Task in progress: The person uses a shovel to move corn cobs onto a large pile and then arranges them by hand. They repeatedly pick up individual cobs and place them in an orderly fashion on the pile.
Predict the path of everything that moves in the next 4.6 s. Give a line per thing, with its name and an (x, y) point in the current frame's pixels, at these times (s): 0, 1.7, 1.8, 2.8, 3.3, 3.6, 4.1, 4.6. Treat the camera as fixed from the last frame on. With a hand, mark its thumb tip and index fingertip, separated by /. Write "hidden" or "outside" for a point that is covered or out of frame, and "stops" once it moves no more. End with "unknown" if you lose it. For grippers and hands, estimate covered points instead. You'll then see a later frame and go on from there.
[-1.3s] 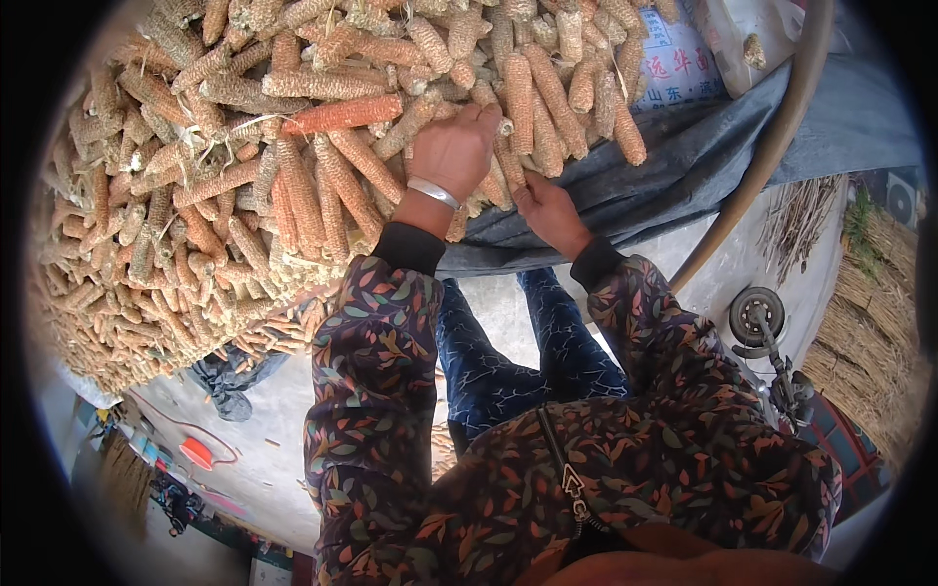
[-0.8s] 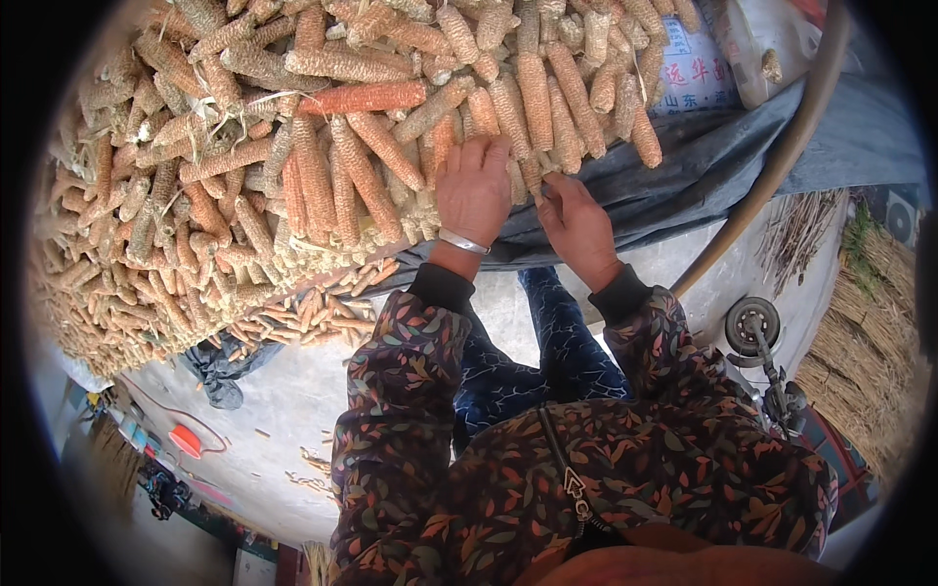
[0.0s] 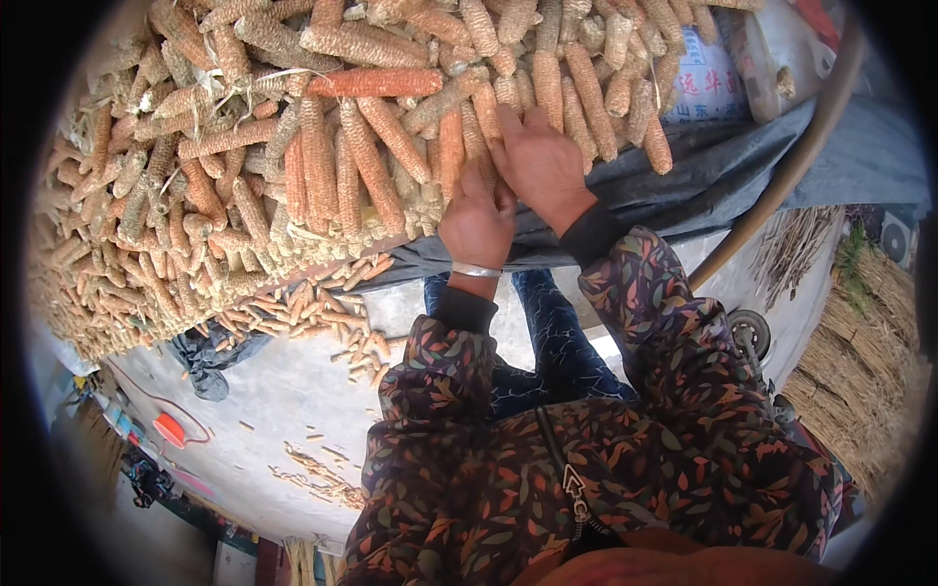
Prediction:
orange corn cob: (654, 139) hidden hidden (643, 134) (637, 123) (633, 116) (633, 127) (633, 127)
left hand: (503, 186)/(469, 160) (516, 125)/(520, 82) stops
right hand: (499, 144)/(505, 115) (607, 115)/(612, 72) (610, 115)/(613, 75) (647, 92)/(650, 64) (626, 86)/(635, 74) (649, 132)/(660, 117) (659, 116)/(667, 102) (649, 73)/(663, 73)

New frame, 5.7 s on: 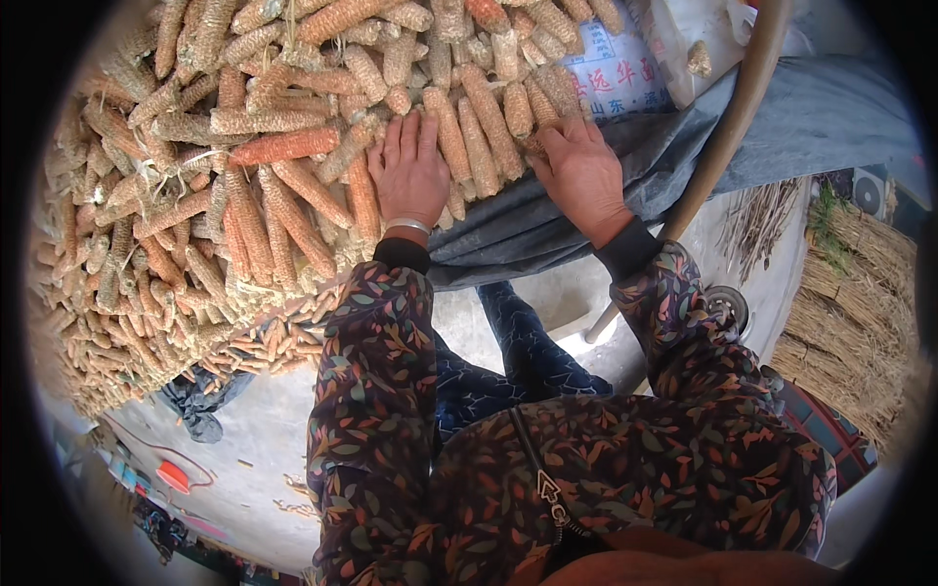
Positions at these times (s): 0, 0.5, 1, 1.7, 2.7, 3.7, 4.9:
right hand: (540, 156)/(545, 139) (531, 160)/(546, 146) (555, 178)/(573, 153) (529, 137)/(550, 114) (491, 144)/(509, 133) (531, 123)/(535, 101) (512, 116)/(531, 104)

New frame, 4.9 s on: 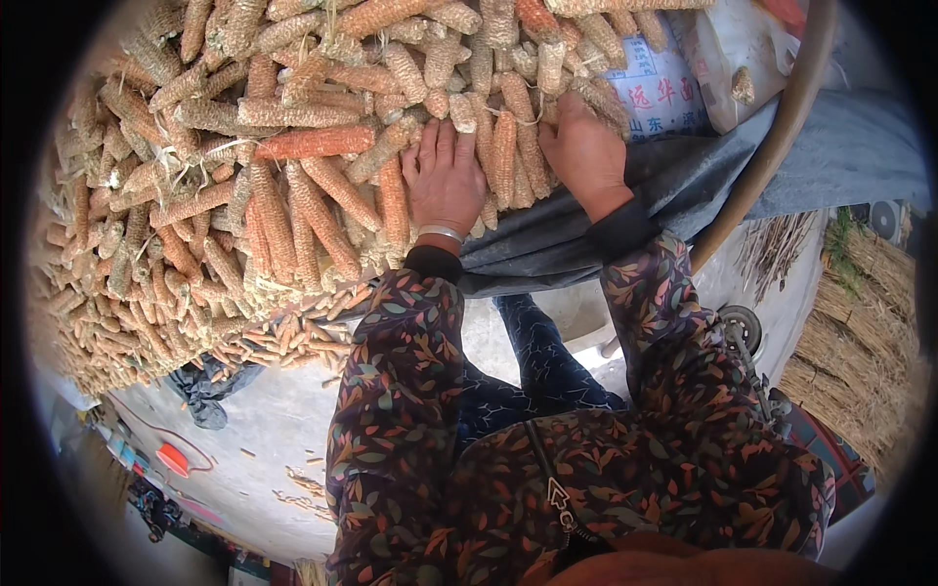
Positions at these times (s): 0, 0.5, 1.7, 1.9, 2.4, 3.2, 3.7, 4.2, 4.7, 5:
long pale corn cob: (630, 3) (630, 3) (630, 3) (630, 3) (630, 3) (607, 137) (597, 169) (539, 164) (511, 160) (516, 173)
short reddish corn cob: (504, 155) (503, 146) (550, 127) (551, 123) (558, 146) (558, 146) (558, 146) hidden hidden hidden
right hand: (549, 128)/(568, 116) (493, 168)/(514, 141) (551, 148)/(556, 134) (552, 143)/(557, 129) (599, 59)/(618, 40) (605, 205)/(614, 195) (601, 235)/(610, 225) (554, 233)/(564, 217) (524, 228)/(537, 214) (530, 241)/(540, 226)

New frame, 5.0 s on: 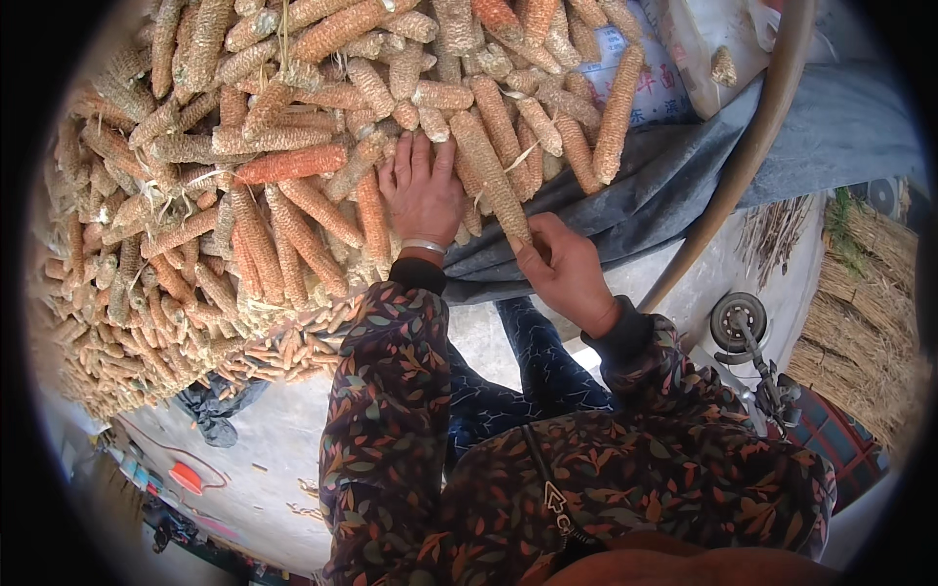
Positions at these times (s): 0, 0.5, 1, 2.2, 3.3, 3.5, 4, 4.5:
long pale corn cob: (491, 179) (485, 210) (440, 175) hidden hidden hidden hidden hidden
orange-tan corn cob: (617, 113) (617, 113) (617, 113) (617, 113) (617, 113) (601, 81) (585, 97) (488, 105)
left hand: (450, 176)/(449, 137) (429, 162)/(420, 132) (429, 155)/(403, 121) (429, 148)/(406, 115) stops
right hand: (514, 246)/(524, 230) (507, 272)/(516, 258) (440, 223)/(454, 211) (583, 110)/(582, 99) (525, 121)/(527, 111) (569, 122)/(587, 98) (564, 137)/(592, 113) (486, 145)/(494, 114)

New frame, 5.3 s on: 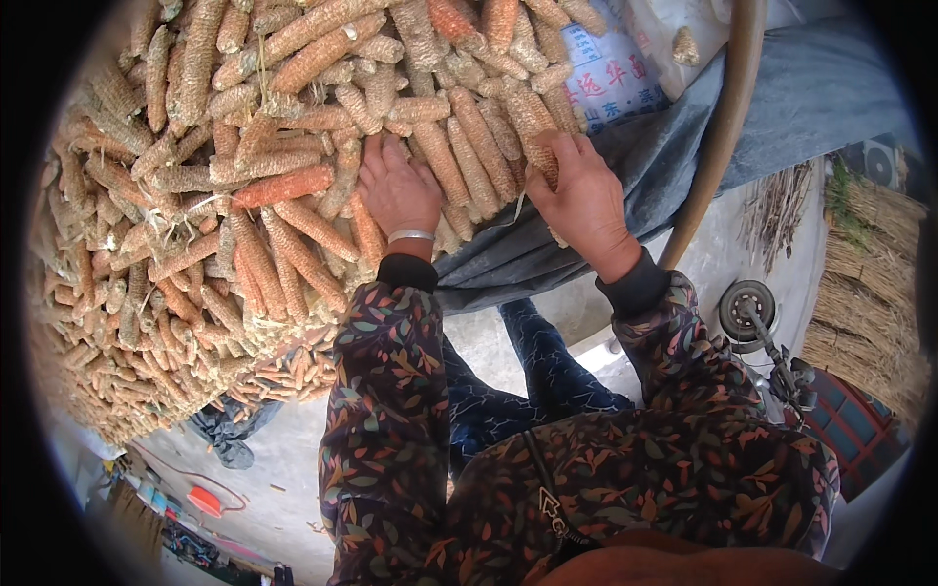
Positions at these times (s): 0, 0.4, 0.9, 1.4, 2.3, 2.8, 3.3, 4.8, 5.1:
orange-tan corn cob: (535, 132) (582, 113) (569, 105) (572, 66) hidden hidden hidden hidden hidden
right hand: (539, 172)/(545, 137) (577, 135)/(595, 110) (571, 137)/(581, 110) (578, 92)/(583, 70) (534, 83)/(538, 56) (537, 79)/(535, 53) (528, 102)/(519, 86) (550, 96)/(547, 74) (537, 104)/(541, 82)

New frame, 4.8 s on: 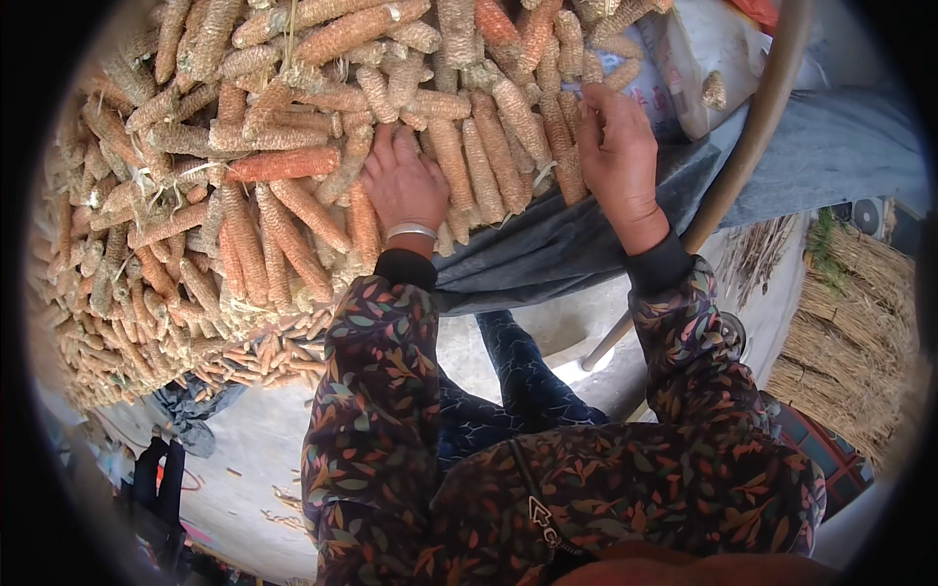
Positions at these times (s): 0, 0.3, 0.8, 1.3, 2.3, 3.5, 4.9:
left hand: (421, 161)/(403, 128) (425, 159)/(406, 127) (423, 158)/(406, 126) (425, 159)/(406, 126) (428, 157)/(407, 126) (419, 157)/(400, 129) (368, 183)/(342, 174)
right hand: (577, 114)/(578, 92) (561, 120)/(568, 99) (543, 112)/(553, 89) (560, 153)/(575, 138) (463, 142)/(471, 107) (756, 63)/(760, 34) (724, 49)/(741, 18)

